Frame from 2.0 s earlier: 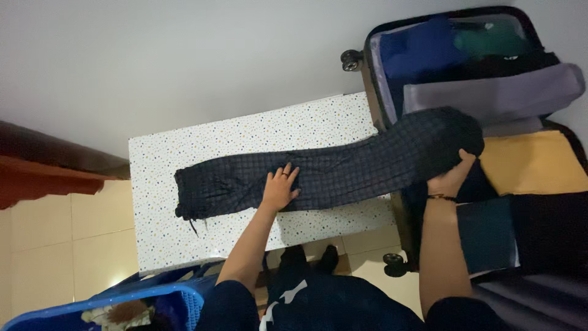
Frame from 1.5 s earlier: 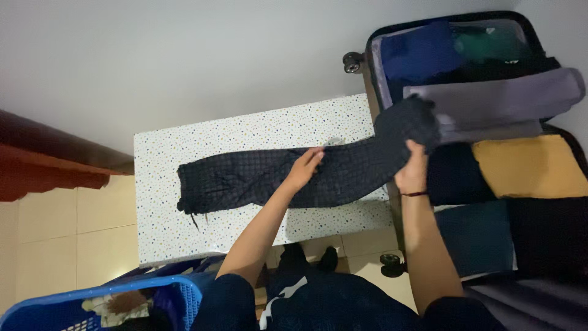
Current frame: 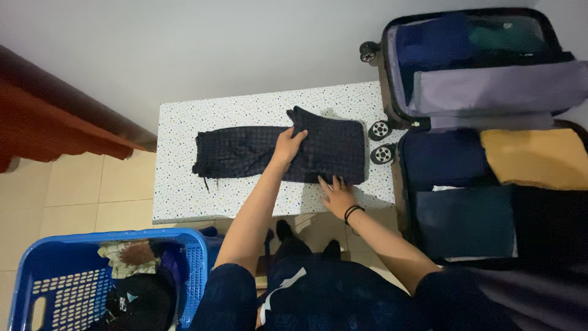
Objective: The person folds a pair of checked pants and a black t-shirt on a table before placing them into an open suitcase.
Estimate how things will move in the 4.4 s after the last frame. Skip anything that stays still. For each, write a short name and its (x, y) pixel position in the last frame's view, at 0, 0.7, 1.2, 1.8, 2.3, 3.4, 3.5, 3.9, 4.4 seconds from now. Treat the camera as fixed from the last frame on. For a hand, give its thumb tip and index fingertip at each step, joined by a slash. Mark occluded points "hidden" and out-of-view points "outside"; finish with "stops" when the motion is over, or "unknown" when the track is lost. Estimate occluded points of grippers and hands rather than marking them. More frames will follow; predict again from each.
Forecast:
dark checked pants: (299, 152) (271, 154) (260, 157) (249, 157) (256, 152) (249, 147) stops
left hand: (305, 132)/(308, 133) (252, 138)/(257, 138) (216, 148)/(220, 148) (192, 153)/(191, 152) (199, 156)/(196, 147) (231, 146)/(215, 129) (228, 146)/(211, 129) (211, 146)/(192, 132) (246, 166)/(240, 147)
right hand: (322, 199)/(321, 178) (289, 204)/(289, 182) (284, 206)/(284, 188) (285, 205)/(288, 189) (306, 190)/(307, 185) (264, 147)/(266, 127) (270, 143)/(276, 124) (291, 132)/(299, 115) (248, 167)/(250, 149)

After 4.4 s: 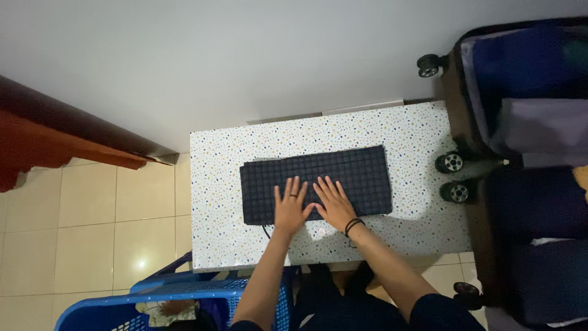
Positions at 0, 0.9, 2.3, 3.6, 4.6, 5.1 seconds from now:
dark checked pants: (316, 184) (319, 187) (318, 189) (361, 191) (333, 193) (318, 192)
left hand: (314, 204)/(304, 182) (288, 200)/(273, 180) (345, 182)/(332, 162) (338, 203)/(336, 195) (326, 186)/(323, 173) (290, 183)/(292, 179)
right hand: (316, 205)/(316, 183) (387, 177)/(401, 166) (379, 177)/(383, 175) (419, 170)/(415, 164) (336, 198)/(333, 192) (345, 201)/(354, 179)

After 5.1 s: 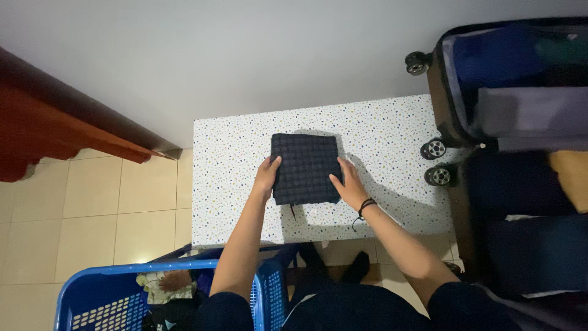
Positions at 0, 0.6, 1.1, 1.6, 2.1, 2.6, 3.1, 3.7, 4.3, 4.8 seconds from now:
dark checked pants: (306, 168) (300, 169) (303, 167) (305, 172) (303, 171) (303, 170) (304, 171) (307, 175) (320, 171) (322, 168)
left hand: (280, 158)/(283, 157) (272, 157)/(261, 149) (306, 166)/(298, 148) (301, 161)/(287, 141) (305, 179)/(296, 157) (302, 183)/(295, 160) (261, 201)/(262, 201) (297, 199)/(297, 200) (298, 163)/(295, 163) (296, 150)/(285, 150)
right hand: (331, 176)/(340, 157) (315, 176)/(322, 157) (299, 177)/(302, 150) (310, 162)/(319, 139) (311, 172)/(316, 151) (310, 189)/(311, 165) (306, 164)/(310, 141) (306, 161)/(315, 143) (330, 165)/(346, 159) (358, 155)/(357, 165)

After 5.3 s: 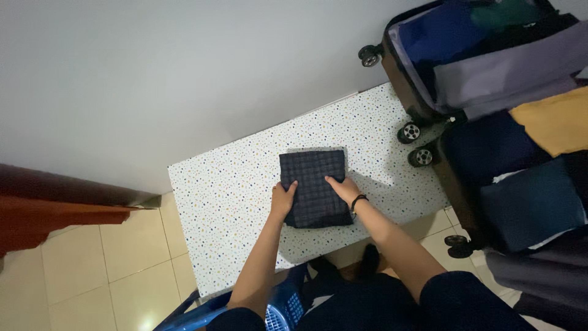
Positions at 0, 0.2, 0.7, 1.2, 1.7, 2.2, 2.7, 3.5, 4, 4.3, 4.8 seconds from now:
dark checked pants: (314, 188) (316, 190) (315, 181) (329, 159) (387, 148) (441, 162) (429, 167) (442, 167) (439, 169) stops
left hand: (296, 182)/(283, 183) (296, 181)/(285, 185) (291, 173)/(291, 170) (311, 153)/(311, 143) (396, 125)/(396, 120) (478, 128)/(476, 123) (465, 132)/(456, 125) (504, 153)/(517, 127) (506, 161)/(519, 135) (504, 161)/(519, 135) (504, 166)/(516, 137)
right hand: (326, 178)/(330, 186) (326, 178)/(332, 181) (330, 172)/(336, 166) (365, 151)/(365, 148) (452, 155)/(449, 153) (501, 190)/(527, 167) (500, 182)/(503, 186) (507, 169)/(551, 153) (472, 168)/(518, 146) (471, 169)/(517, 145) (467, 170)/(511, 148)

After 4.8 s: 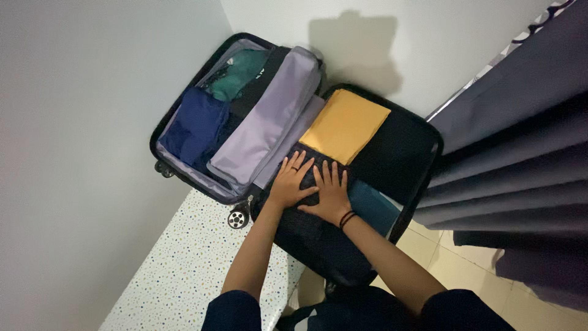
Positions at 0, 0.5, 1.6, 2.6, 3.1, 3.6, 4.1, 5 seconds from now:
dark checked pants: (307, 190) (307, 188) (308, 177) (308, 173) (319, 152) (319, 152) (319, 152) hidden
left hand: (319, 189)/(311, 159) (315, 184)/(307, 160) (334, 196)/(291, 171) (311, 201)/(281, 182) (243, 266)/(211, 263) outside outside outside
right hand: (300, 209)/(317, 167) (300, 207)/(315, 166) (309, 181)/(298, 157) (301, 171)/(297, 153) (259, 234)/(244, 217) outside outside outside

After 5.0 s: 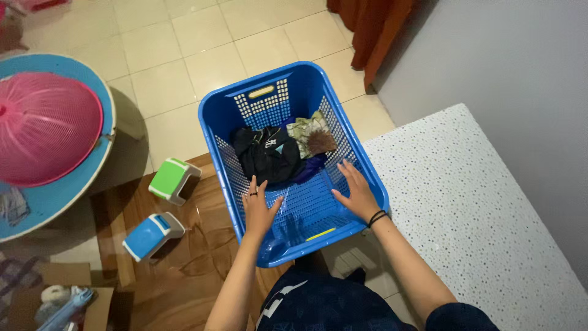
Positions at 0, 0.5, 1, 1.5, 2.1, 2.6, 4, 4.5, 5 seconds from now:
black printed t-shirt: (268, 154) (268, 154) (268, 154) (268, 154) (263, 153) (261, 155) (281, 190) (281, 183) (295, 158)
left hand: (283, 199)/(265, 182) (271, 188)/(254, 171) (270, 168)/(256, 153) (267, 166)/(259, 152) (271, 170)/(264, 159) (263, 176)/(261, 174) (277, 201)/(273, 196) (267, 181)/(254, 185) (276, 151)/(268, 153)
right hand: (333, 192)/(340, 164) (308, 179)/(310, 152) (296, 167)/(293, 144) (287, 162)/(281, 145) (292, 162)/(291, 155) (288, 166)/(292, 167) (310, 204)/(311, 195) (303, 177)/(305, 171) (317, 153)/(324, 146)

